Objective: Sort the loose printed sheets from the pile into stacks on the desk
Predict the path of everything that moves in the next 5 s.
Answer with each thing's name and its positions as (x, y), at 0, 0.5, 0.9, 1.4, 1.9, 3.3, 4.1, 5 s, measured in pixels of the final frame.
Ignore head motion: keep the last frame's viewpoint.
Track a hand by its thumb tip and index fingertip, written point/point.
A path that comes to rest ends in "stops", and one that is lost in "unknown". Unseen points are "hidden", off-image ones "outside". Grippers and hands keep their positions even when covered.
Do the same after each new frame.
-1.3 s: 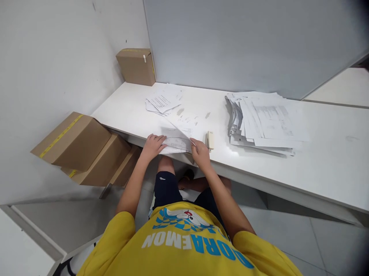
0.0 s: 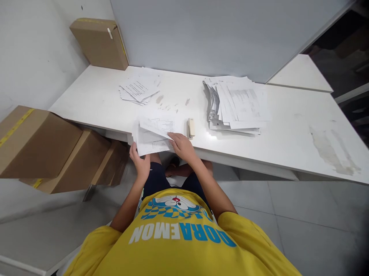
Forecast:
white sheets with faint printed form: (156, 136) (155, 137) (156, 136) (156, 127) (149, 138) (157, 149) (157, 119) (179, 161)
left hand: (147, 151)/(134, 142) (148, 152)/(139, 145) (151, 151)/(142, 141) (154, 138)/(151, 129) (151, 146)/(151, 140) (152, 154)/(154, 161) (137, 129)/(134, 121) (160, 150)/(159, 149)
right hand: (170, 140)/(165, 134) (172, 139)/(167, 135) (167, 148)/(165, 138) (171, 136)/(169, 135) (163, 156)/(160, 149) (178, 147)/(178, 149) (179, 129)/(178, 123) (202, 162)/(199, 156)

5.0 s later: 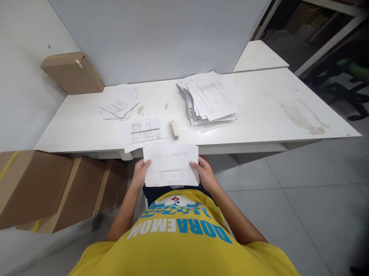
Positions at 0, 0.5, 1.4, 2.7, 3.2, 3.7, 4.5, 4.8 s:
white sheets with faint printed form: (172, 166) (196, 149) (203, 143) hidden (208, 93) stops
sheet with diagram and dark line: (144, 131) (144, 131) (144, 131) (144, 131) (144, 131) (144, 143) (149, 145) (153, 150)
left hand: (151, 160)/(151, 159) (175, 151)/(173, 155) (176, 144)/(182, 133) (148, 138)/(146, 128) (147, 146)/(144, 137) (134, 151)/(140, 152) (127, 152)/(127, 149) (129, 154)/(131, 151)
right hand: (191, 161)/(188, 156) (214, 149)/(212, 145) (220, 141)/(218, 138) unknown

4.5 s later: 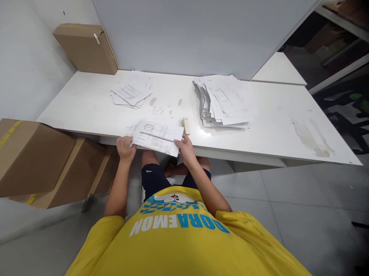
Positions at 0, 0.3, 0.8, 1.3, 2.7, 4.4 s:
sheet with diagram and dark line: (157, 137) (161, 143) (165, 142) (164, 138) (159, 138) (157, 121)
sheet with printed text table: (132, 129) (132, 129) (132, 129) (132, 129) (131, 131) (177, 141)
left hand: (133, 140)/(134, 138) (135, 143)/(137, 139) (140, 144)/(148, 142) (142, 140)/(142, 129) (123, 135)/(125, 135) (136, 142)/(153, 135)
right hand: (175, 140)/(177, 135) (178, 150)/(179, 147) (182, 148)/(182, 144) (180, 145)/(180, 142) (165, 141)/(165, 136) (203, 137)/(200, 131)

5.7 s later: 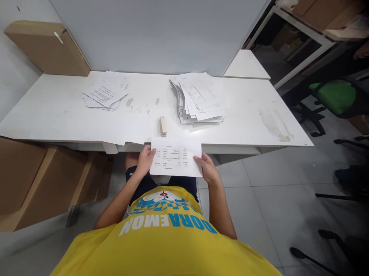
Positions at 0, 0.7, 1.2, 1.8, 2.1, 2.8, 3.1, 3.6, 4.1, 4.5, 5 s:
sheet with printed text table: (176, 157) (186, 148) (187, 144) (186, 140) (198, 139) (207, 95) (207, 100) stops
left hand: (157, 148)/(154, 150) (159, 143)/(156, 137) (159, 138)/(166, 130) (155, 141)/(166, 130) (155, 141)/(165, 129) (157, 139)/(165, 128) (157, 142)/(166, 131) (134, 148)/(141, 143) (137, 147)/(140, 138) (136, 145)/(137, 135) (132, 143)/(135, 137)
right hand: (194, 156)/(191, 150) (201, 145)/(201, 141) (201, 143)/(200, 141) (202, 136)/(200, 132) (216, 136)/(212, 133) (215, 102)/(225, 96) (214, 117)/(236, 108) (187, 152)/(187, 145) (158, 166)/(153, 165) (167, 171)/(163, 169) (166, 171)/(162, 168)

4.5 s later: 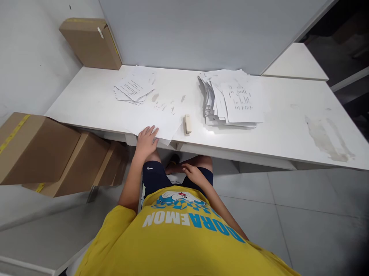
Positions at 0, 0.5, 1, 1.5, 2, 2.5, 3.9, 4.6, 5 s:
white sheets with blank backs: (151, 124) (151, 124) (151, 121) (127, 98) (137, 133) (149, 144) (167, 148) (235, 129) (217, 142)
left hand: (157, 138)/(159, 129) (154, 136)/(157, 130) (154, 134)/(157, 130) (117, 118)/(120, 117) (124, 140)/(123, 139) (135, 138)/(132, 137) (148, 145)/(147, 141) (214, 129)/(215, 124) (200, 139)/(199, 138)
right hand: (183, 168)/(180, 166) (182, 168)/(179, 165) (182, 170)/(179, 168) (175, 164)/(171, 161) (162, 143)/(160, 141) (168, 145)/(165, 147) (189, 150)/(187, 149) (252, 134)/(249, 131) (239, 146)/(236, 140)

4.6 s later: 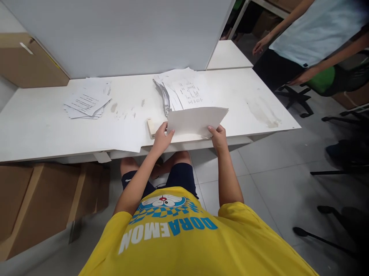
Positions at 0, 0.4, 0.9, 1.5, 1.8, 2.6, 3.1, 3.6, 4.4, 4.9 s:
white sheets with blank backs: (195, 124) (182, 141) (179, 147) (178, 146) (178, 147) (178, 142) (179, 141) (191, 138) (189, 91) (189, 91)
left hand: (174, 130)/(174, 125) (164, 143)/(164, 141) (158, 152)/(156, 148) (153, 150)/(151, 141) (151, 149)/(149, 138) (148, 143)/(154, 131) (148, 144)/(155, 133) (150, 141)/(155, 131) (141, 157)/(142, 146) (133, 149)/(137, 147)
right hand: (207, 126)/(206, 124) (200, 139)/(197, 134) (195, 143)/(193, 139) (194, 142)/(191, 137) (195, 143)/(191, 139) (194, 141)/(191, 136) (194, 139)/(191, 135) (209, 137)/(207, 132) (186, 94)/(197, 81) (182, 108)/(190, 91)

